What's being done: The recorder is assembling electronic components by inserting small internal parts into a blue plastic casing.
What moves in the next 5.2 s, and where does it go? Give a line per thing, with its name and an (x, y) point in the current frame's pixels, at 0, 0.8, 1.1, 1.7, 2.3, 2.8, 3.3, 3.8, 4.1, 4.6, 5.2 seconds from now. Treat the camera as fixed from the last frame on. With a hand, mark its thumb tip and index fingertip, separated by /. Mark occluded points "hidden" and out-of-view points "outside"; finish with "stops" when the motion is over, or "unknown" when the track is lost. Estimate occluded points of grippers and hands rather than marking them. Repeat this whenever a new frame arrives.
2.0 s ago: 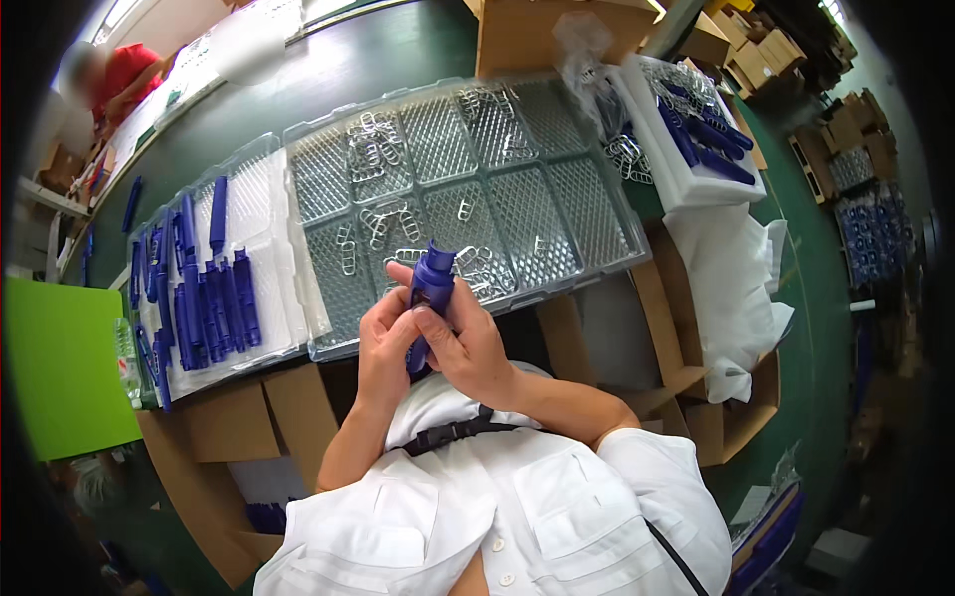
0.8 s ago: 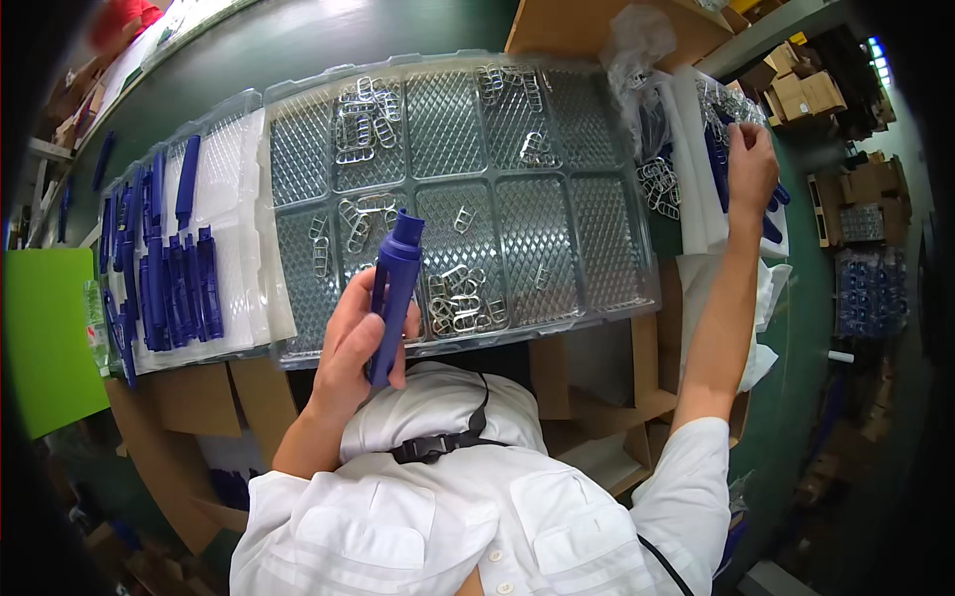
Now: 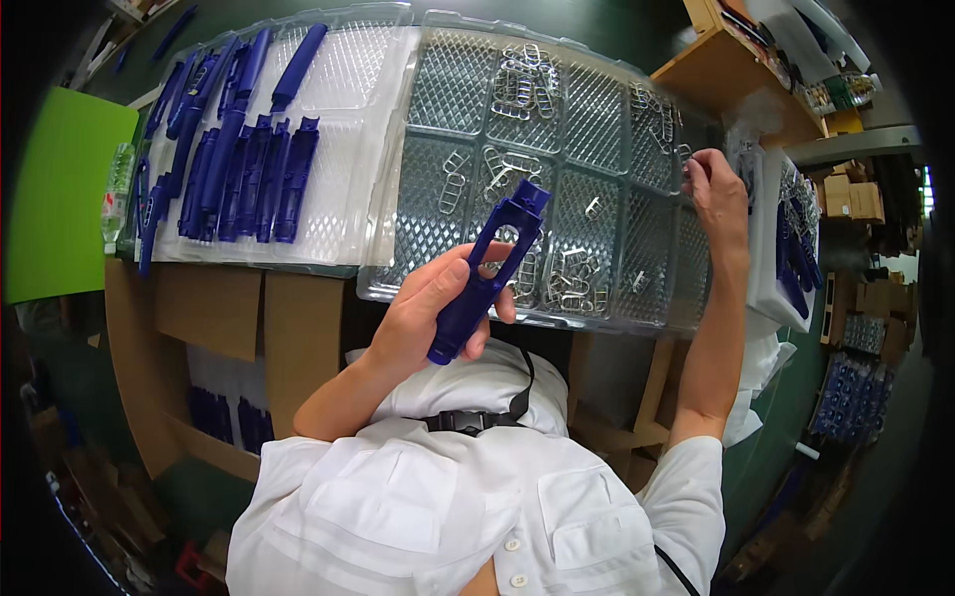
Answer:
blue plastic casing: (486, 274) (537, 311) (537, 315) (535, 320) (535, 323) (545, 296) (550, 350) (543, 344) (539, 339) (541, 338) (595, 341)
silver ladder-shaped insert: (685, 167) (554, 332) (527, 332) (520, 331) (525, 337) (542, 306) (567, 353) (562, 339) (558, 333) (559, 331) (609, 331)
left hand: (453, 257)/(503, 248) (491, 341)/(531, 298) (490, 343)/(525, 305) (488, 342)/(526, 311) (516, 341)/(523, 330) (530, 308)/(527, 314) (514, 385)/(524, 326) (517, 386)/(519, 327) (515, 381)/(513, 323) (518, 381)/(512, 323) (558, 403)/(559, 326)
right hand: (687, 162)/(687, 162) (582, 327)/(589, 318) (565, 313)/(572, 307) (556, 308)/(564, 302) (545, 312)/(573, 280) (558, 292)/(575, 273) (612, 378)/(597, 283) (599, 342)/(580, 269) (596, 336)/(575, 263) (594, 336)/(574, 262) (657, 330)/(623, 250)

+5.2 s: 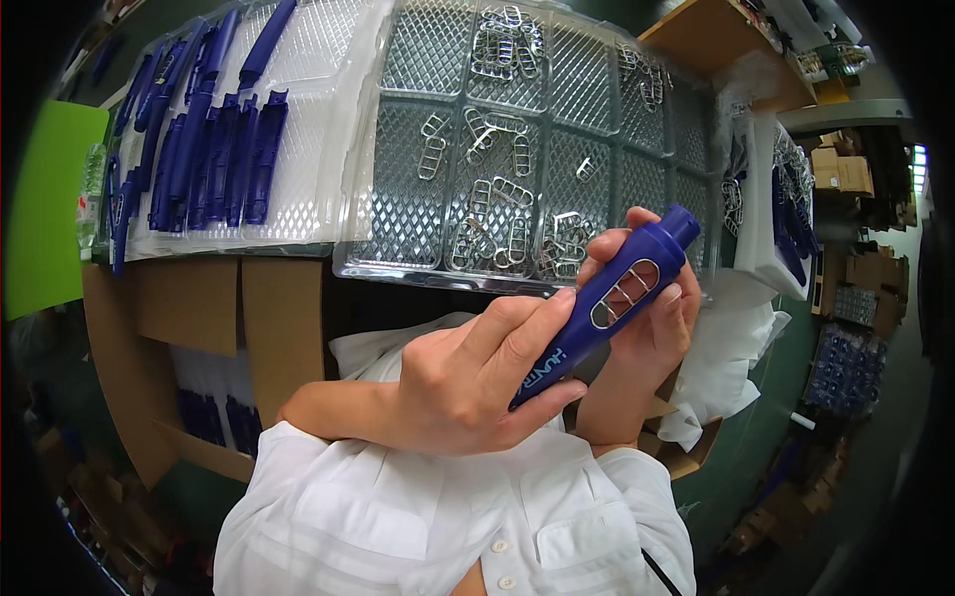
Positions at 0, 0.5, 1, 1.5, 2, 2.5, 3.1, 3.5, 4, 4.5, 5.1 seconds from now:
blue plastic casing: (606, 307) (609, 298) (607, 297) (607, 294) (570, 289) (569, 274) (526, 279) (428, 272) (432, 277) (422, 288) (497, 268)
silver ladder-shaped insert: (624, 294) (625, 295) (623, 292) (622, 290) (573, 304) (575, 287) (714, 230) (758, 210) hidden hidden hidden
silver ladder-shaped insert: hidden hidden hidden hidden hidden hidden hidden hidden hidden (628, 67) (563, 243)
left hand: (567, 380)/(566, 291) (569, 378)/(562, 290) (568, 377)/(558, 291) (571, 378)/(559, 289) (546, 325)/(558, 295) (541, 302)/(561, 252) (512, 270)/(532, 272) (394, 262)/(452, 252) (424, 306)/(432, 242) (379, 277)/(438, 266) (465, 299)/(506, 251)
right hand: (676, 292)/(628, 207) (680, 290)/(628, 195) (679, 283)/(625, 190) (676, 276)/(620, 189) (617, 307)/(596, 218) (564, 287)/(589, 232) (536, 303)/(536, 265) (772, 211)/(767, 197) (718, 112)/(718, 103) (628, 76)/(629, 54) (583, 242)/(598, 221)

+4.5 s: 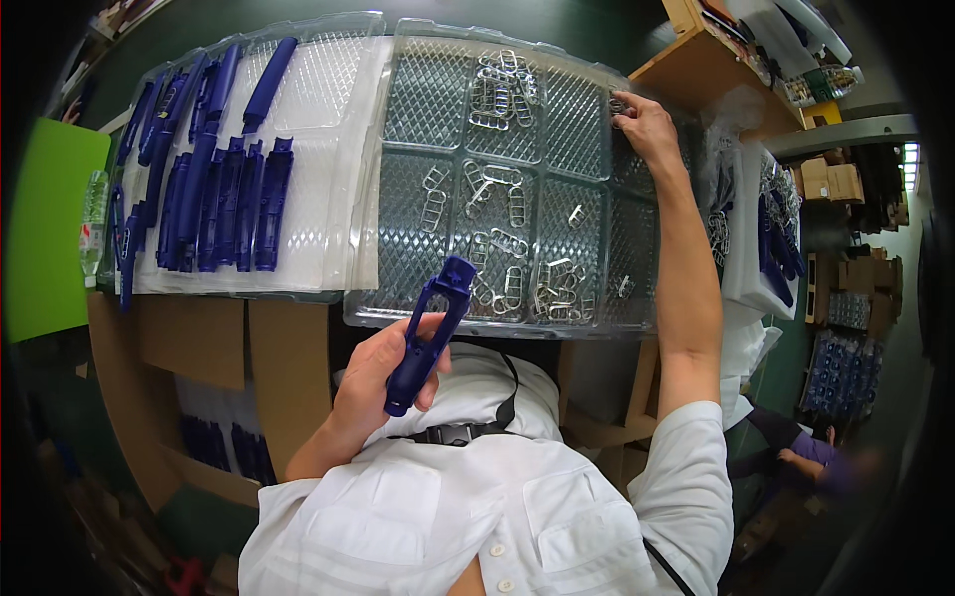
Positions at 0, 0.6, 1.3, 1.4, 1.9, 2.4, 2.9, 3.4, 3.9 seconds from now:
blue plastic casing: (428, 337) (496, 320) (510, 339) (508, 337) (509, 333) (519, 313) (546, 363) stops
silver ladder-shaped insert: (618, 106) (555, 302) (508, 341) (505, 340) (501, 336) (530, 345) (560, 354) stops
left hand: (390, 329)/(441, 314) (468, 348)/(504, 303) (475, 366)/(513, 327) (475, 365)/(507, 323) (476, 362)/(504, 332) (507, 329)/(506, 335) (519, 401)/(524, 346) (527, 406)/(517, 353) (523, 408)/(519, 355)
right hand: (618, 116)/(618, 92) (573, 300)/(586, 283) (533, 329)/(545, 323) (533, 322)/(545, 322) (524, 317)/(562, 283) (521, 311)/(530, 286) (605, 375)/(590, 274) (595, 362)/(581, 270) (599, 356)/(581, 265)

